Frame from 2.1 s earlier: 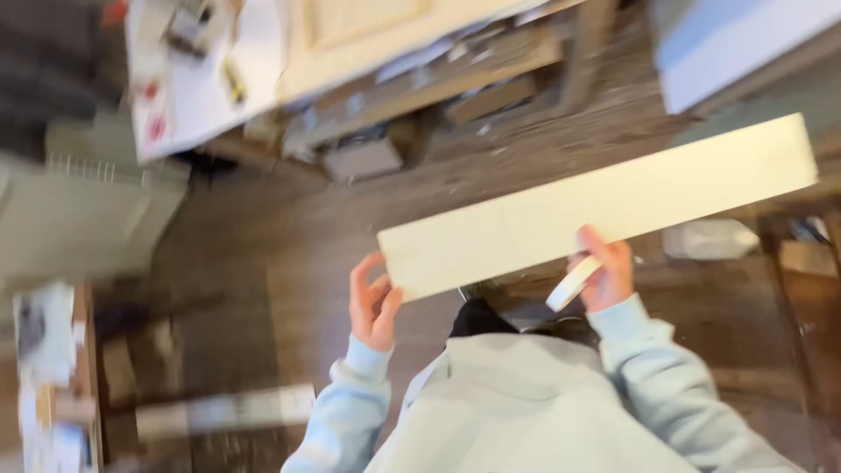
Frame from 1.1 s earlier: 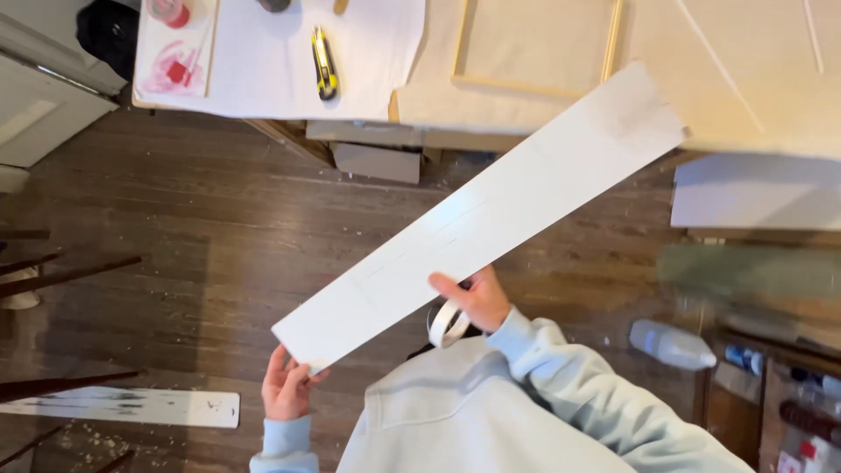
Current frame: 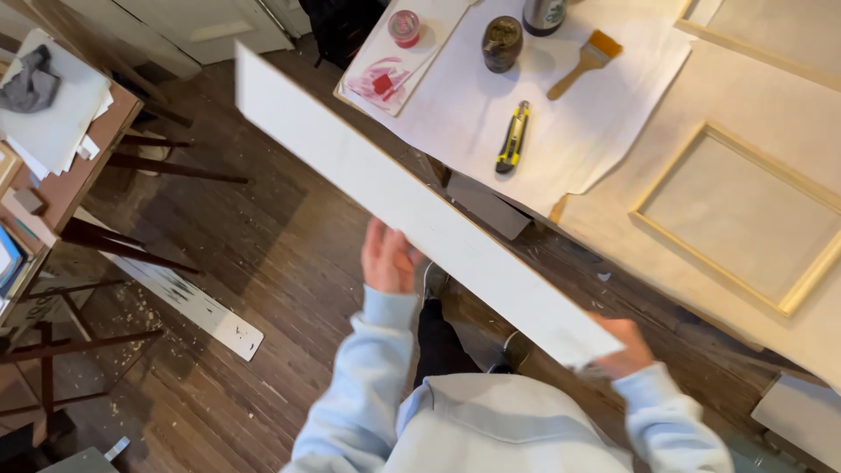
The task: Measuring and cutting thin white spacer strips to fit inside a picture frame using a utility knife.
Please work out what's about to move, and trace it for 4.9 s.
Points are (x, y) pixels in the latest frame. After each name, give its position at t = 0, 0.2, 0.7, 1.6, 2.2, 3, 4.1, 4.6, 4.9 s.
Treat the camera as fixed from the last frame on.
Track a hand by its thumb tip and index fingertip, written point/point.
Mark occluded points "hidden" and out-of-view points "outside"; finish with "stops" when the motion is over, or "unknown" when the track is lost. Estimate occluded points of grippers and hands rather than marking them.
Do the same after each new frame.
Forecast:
long white board: (414, 214) (369, 110) (431, 133) (448, 95) (455, 60) (462, 54) (464, 65) (475, 60) (475, 82)
roll of white tape: (591, 373) (572, 335) (443, 311) (436, 265) (421, 252) (404, 224) (405, 230) (411, 222) (418, 238)
beige rectangular card: hidden outside outside outside outside outside (497, 22) stops
white palette board with red paint stain: (401, 53) (401, 53) (401, 53) (401, 53) (401, 53) (440, 47) (436, 72) (430, 66) (430, 66)
left hand: (397, 231)/(385, 207) (379, 173)/(370, 148) (424, 165)/(432, 147) (449, 123)/(447, 107) (475, 76)/(503, 37) (482, 66)/(495, 29) (429, 73)/(439, 48) (387, 117)/(390, 104) (397, 186)/(400, 181)
right hand: (576, 334)/(569, 315) (562, 304)/(557, 268) (440, 283)/(440, 275) (443, 237)/(446, 225) (446, 260)/(453, 245) (425, 222)/(442, 213) (418, 219)/(441, 220) (430, 207)/(430, 208) (437, 218)/(431, 224)

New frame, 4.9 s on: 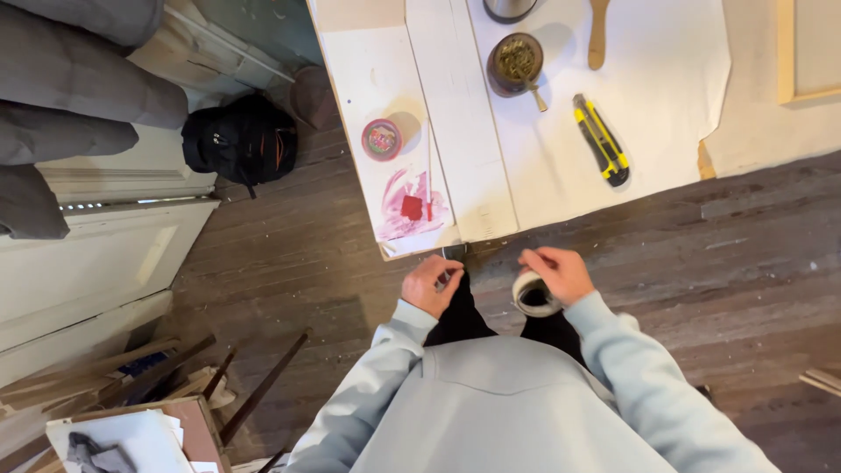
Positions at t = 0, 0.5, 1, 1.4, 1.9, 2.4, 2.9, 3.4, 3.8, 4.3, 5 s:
long white board: (460, 99) (460, 99) (460, 99) (460, 99) (460, 99) (465, 139) (460, 161) (457, 138) (456, 155) (485, 313) (567, 373)
roll of white tape: (536, 293) (618, 250) (588, 221) (574, 187) (650, 173) (680, 113) (660, 121) (662, 121) (654, 119) stops
left hand: (464, 272)/(463, 267) (584, 264)/(574, 242) (565, 238)/(548, 229) (555, 205)/(539, 199) (529, 226)/(491, 224) (517, 218)/(456, 231) (495, 242)/(467, 251) (481, 247)/(478, 243) (497, 303)/(491, 299) outside (300, 401)/(298, 387)
right hand: (523, 255)/(520, 262) (627, 234)/(613, 221) (657, 236)/(644, 221) (639, 236)/(628, 230) (676, 172)/(664, 154) (701, 125)/(710, 102) (689, 121)/(689, 107) (669, 136)/(664, 126) (608, 175)/(599, 169) (513, 231)/(498, 210) (715, 249)/(695, 240)

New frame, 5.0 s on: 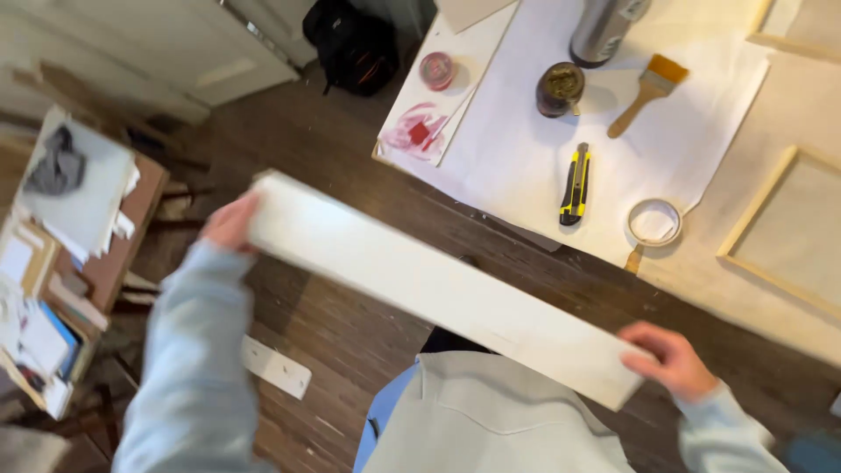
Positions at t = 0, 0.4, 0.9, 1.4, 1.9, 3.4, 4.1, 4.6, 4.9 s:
long white board: (444, 289) (511, 280) (482, 173) (491, 113) (482, 96) (547, 52) stops
left hand: (251, 200)/(257, 197) (465, 108)/(465, 105) (438, 203)/(450, 178) (427, 233)/(440, 211) (440, 243)/(448, 231) (692, 341)/(745, 325) (606, 216)/(634, 165) (723, 281)/(716, 208) (745, 278)/(737, 199)
right hand: (629, 364)/(620, 347) (560, 440)/(558, 429) (480, 308)/(482, 305) (481, 243)/(483, 246) (467, 238)/(482, 236) outside/(803, 338) outside outside outside

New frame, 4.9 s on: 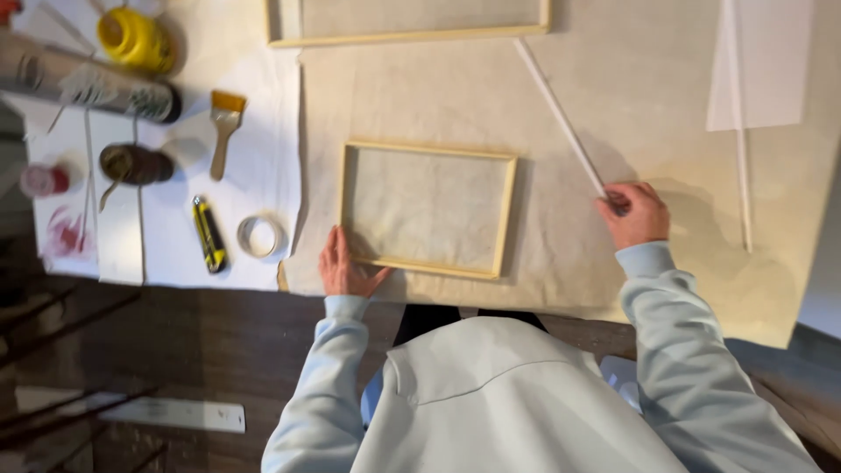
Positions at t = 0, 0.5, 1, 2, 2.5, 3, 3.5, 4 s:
thin white spacer strip: (578, 147) (584, 189) (455, 313) (467, 329) (420, 345) (506, 316) (576, 312) (593, 255)
left hand: (394, 272)/(341, 227) (397, 267)/(338, 228) (365, 302)/(372, 292) (343, 316)/(355, 305) (324, 346)/(334, 332) (322, 348)/(327, 335) (260, 318)/(231, 283) (265, 311)/(309, 302)
right hand: (592, 205)/(605, 190) (642, 242)/(645, 231) (524, 327)/(518, 315) (546, 349)/(542, 332) unknown

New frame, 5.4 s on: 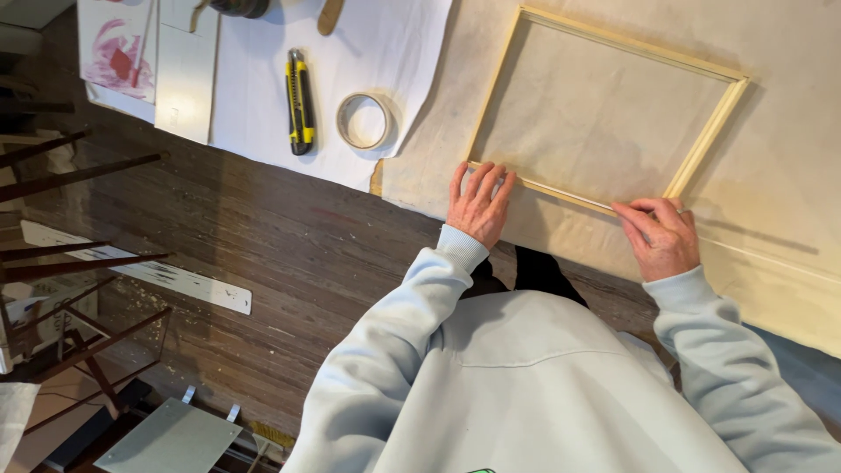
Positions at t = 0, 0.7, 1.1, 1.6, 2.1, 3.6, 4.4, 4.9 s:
yellow and black utility knife: (300, 102) (288, 109) (473, 160) (576, 194) (713, 218) (748, 184) (569, 191) (475, 195)
thin white spacer strip: (644, 221) (637, 208) (649, 182) (649, 182) (649, 182) (660, 186) hidden hidden
left hand: (500, 195)/(510, 170) (314, 142)/(288, 121) (497, 217)/(464, 157) (572, 181)/(578, 138) (631, 190)/(643, 184) (512, 121)/(516, 125) (482, 225)/(479, 207) (395, 271)/(392, 256)
right hand: (624, 221)/(615, 207) (613, 217)/(613, 200) (478, 206)/(480, 165) (574, 219)/(558, 201) (646, 301)/(689, 220) (681, 193)/(691, 182) unknown

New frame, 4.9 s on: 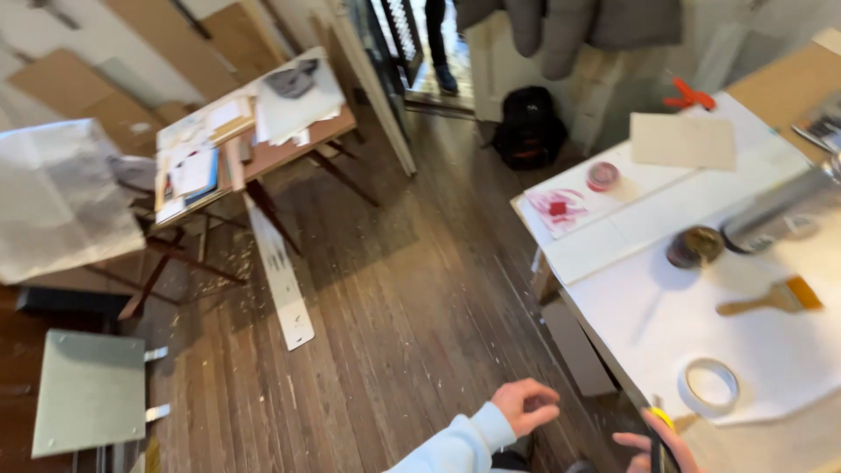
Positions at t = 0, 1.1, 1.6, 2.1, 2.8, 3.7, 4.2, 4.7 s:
yellow and black utility knife: (661, 440) (315, 226) (305, 212) (297, 199) (428, 112) (677, 437) outside outside
white door with hanging coats: (539, 53) (539, 53) outside (486, 11) outside hidden hidden hidden
left hand: (552, 412)/(554, 401) (332, 228)/(317, 214) unknown
right hand: (641, 460)/(645, 416) (409, 2)/(412, 33) outside (457, 9)/(450, 0) (420, 134)/(427, 116) (704, 437)/(668, 420) outside outside

